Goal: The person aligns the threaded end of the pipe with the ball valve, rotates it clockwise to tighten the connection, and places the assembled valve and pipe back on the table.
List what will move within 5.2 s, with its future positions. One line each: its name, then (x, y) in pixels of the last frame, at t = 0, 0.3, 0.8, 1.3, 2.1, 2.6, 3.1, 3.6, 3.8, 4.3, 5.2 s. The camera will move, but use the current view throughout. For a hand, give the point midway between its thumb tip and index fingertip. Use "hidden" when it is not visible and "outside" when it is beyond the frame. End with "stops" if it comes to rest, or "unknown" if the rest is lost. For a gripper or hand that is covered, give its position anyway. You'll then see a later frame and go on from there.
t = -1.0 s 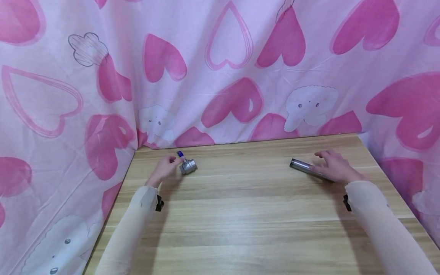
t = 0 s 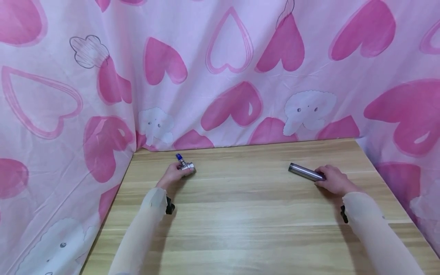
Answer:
metal ball valve with blue handle: (187, 167) (186, 167) (186, 168) (186, 168) (185, 163) (190, 159) (197, 160) (205, 159) (210, 161) (214, 163) (217, 164)
threaded steel pipe: (309, 173) (309, 172) (307, 173) (308, 172) (303, 166) (299, 160) (286, 157) (269, 157) (263, 160) (256, 163) (254, 165)
left hand: (188, 167) (189, 169) (190, 169) (191, 170) (192, 162) (198, 158) (207, 158) (216, 158) (221, 160) (225, 163) (227, 165)
right hand: (318, 178) (318, 178) (318, 179) (318, 178) (313, 173) (307, 165) (293, 162) (278, 161) (272, 162) (265, 165) (263, 165)

